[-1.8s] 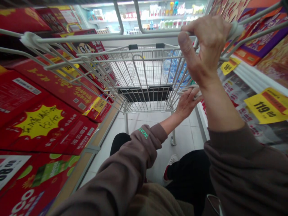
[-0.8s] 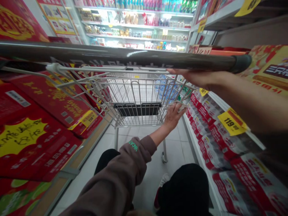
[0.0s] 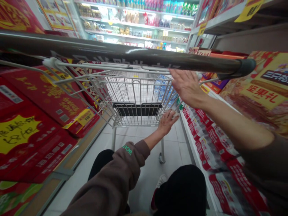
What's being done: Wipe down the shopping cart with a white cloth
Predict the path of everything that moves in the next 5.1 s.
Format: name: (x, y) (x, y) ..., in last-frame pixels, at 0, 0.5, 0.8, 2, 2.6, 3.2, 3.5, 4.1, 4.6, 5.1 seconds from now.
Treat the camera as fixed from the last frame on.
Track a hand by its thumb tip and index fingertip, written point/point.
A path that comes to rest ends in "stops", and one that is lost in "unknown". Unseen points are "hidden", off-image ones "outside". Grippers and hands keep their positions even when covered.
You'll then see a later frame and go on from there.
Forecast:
white cloth: (172, 115) (175, 108) (176, 108) (173, 108) (171, 114) (159, 122) (170, 121) (164, 114) (146, 113) (132, 97)
left hand: (172, 119)/(179, 117) (177, 114)/(185, 110) (177, 114)/(185, 111) (173, 115)/(180, 112) (170, 120)/(176, 119) (162, 126)/(164, 126) (167, 128)/(172, 127) (164, 124)/(169, 122) (145, 122)/(150, 121) (134, 106)/(142, 104)
right hand: (173, 82)/(168, 72) (185, 109)/(179, 98) (191, 102)/(190, 86) (181, 87)/(182, 71) (183, 89)/(180, 70) (182, 90)/(179, 69) (181, 90)/(180, 70) (180, 90)/(180, 71) (180, 90)/(182, 73) (179, 92)/(181, 75)

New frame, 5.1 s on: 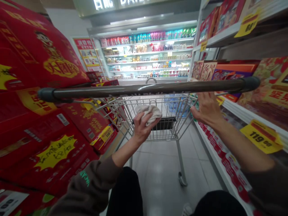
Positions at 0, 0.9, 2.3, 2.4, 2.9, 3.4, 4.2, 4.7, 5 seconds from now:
metal wire shopping cart: (154, 113) (158, 115) (161, 117) (162, 117) (164, 115) (158, 117) (149, 120) (158, 116) (157, 117)
white cloth: (150, 114) (98, 107) (107, 101) (114, 101) (130, 101) (147, 106) (162, 109) (143, 101) (167, 103)
left hand: (151, 121)/(159, 119) (114, 116)/(115, 101) (113, 112)/(112, 87) (118, 110)/(118, 88) (126, 102)/(135, 94) (144, 110)/(157, 96) (169, 108)/(169, 102) (148, 101)/(146, 100) (172, 104)/(170, 103)
right hand: (192, 105)/(191, 91) (197, 104)/(197, 89) (206, 78)/(213, 93) (208, 78)/(215, 93) (216, 79)/(220, 93) unknown

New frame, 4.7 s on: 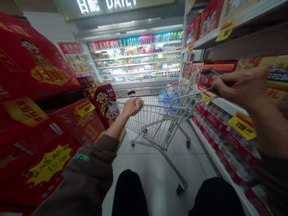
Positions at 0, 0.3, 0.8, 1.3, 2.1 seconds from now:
white cloth: (139, 103) (162, 104) (146, 105) (195, 86) (196, 103)
left hand: (144, 103)/(142, 102) (167, 104)/(165, 104) (151, 100)/(149, 102) (204, 89)/(200, 81) (202, 109)/(201, 99)
right hand: (214, 78)/(221, 87) (218, 77)/(227, 87) (221, 77)/(234, 88) (233, 79)/(227, 88) (231, 83)/(225, 89)

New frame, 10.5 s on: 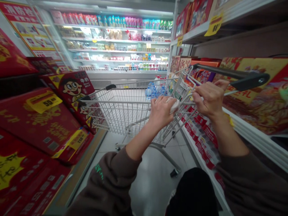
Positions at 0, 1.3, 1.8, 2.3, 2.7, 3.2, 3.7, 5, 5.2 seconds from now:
metal wire shopping cart: (143, 111) (146, 108) (148, 106) (147, 106) (146, 108) (145, 108) (146, 108) (142, 110) (142, 110)
white cloth: (173, 106) (158, 106) (147, 106) (138, 107) (130, 107) (129, 110) (117, 113) (87, 116) (92, 121)
left hand: (176, 109)/(177, 102) (162, 106)/(160, 102) (151, 106)/(150, 103) (140, 108)/(140, 102) (130, 108)/(132, 105) (129, 111)/(131, 105) (116, 117)/(119, 107) (88, 114)/(85, 110) (93, 122)/(89, 118)
right hand: (192, 94)/(195, 98) (178, 106)/(177, 103) (169, 106)/(168, 100) (161, 105)/(160, 103) (168, 102)/(166, 105) (151, 107)/(150, 104) (149, 107)/(149, 105) (147, 108)/(149, 106) (149, 108)/(151, 107)

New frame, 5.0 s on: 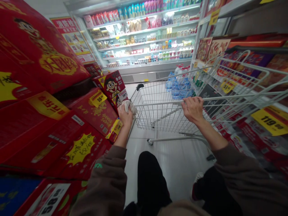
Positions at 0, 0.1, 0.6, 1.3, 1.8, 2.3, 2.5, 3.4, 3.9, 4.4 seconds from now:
white cloth: (128, 108) (132, 112) (139, 118) (136, 118) (139, 117) (139, 115) (133, 113) (142, 116) (147, 114) (151, 114)
left hand: (129, 107)/(126, 104) (133, 113)/(130, 110) (138, 117)/(135, 114) (134, 116)/(129, 114) (141, 117)/(135, 112) (143, 115)/(138, 111) (137, 113)/(131, 110) (144, 116)/(140, 112) (151, 116)/(146, 110) (157, 116)/(153, 110)

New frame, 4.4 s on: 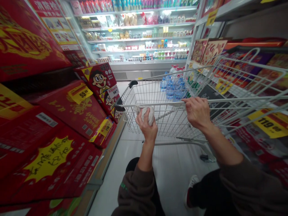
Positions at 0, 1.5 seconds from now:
white cloth: (147, 114) (163, 114)
left hand: (153, 117)/(149, 109) (173, 118)/(168, 110)
right hand: (186, 104)/(182, 102) (193, 104)/(184, 101)

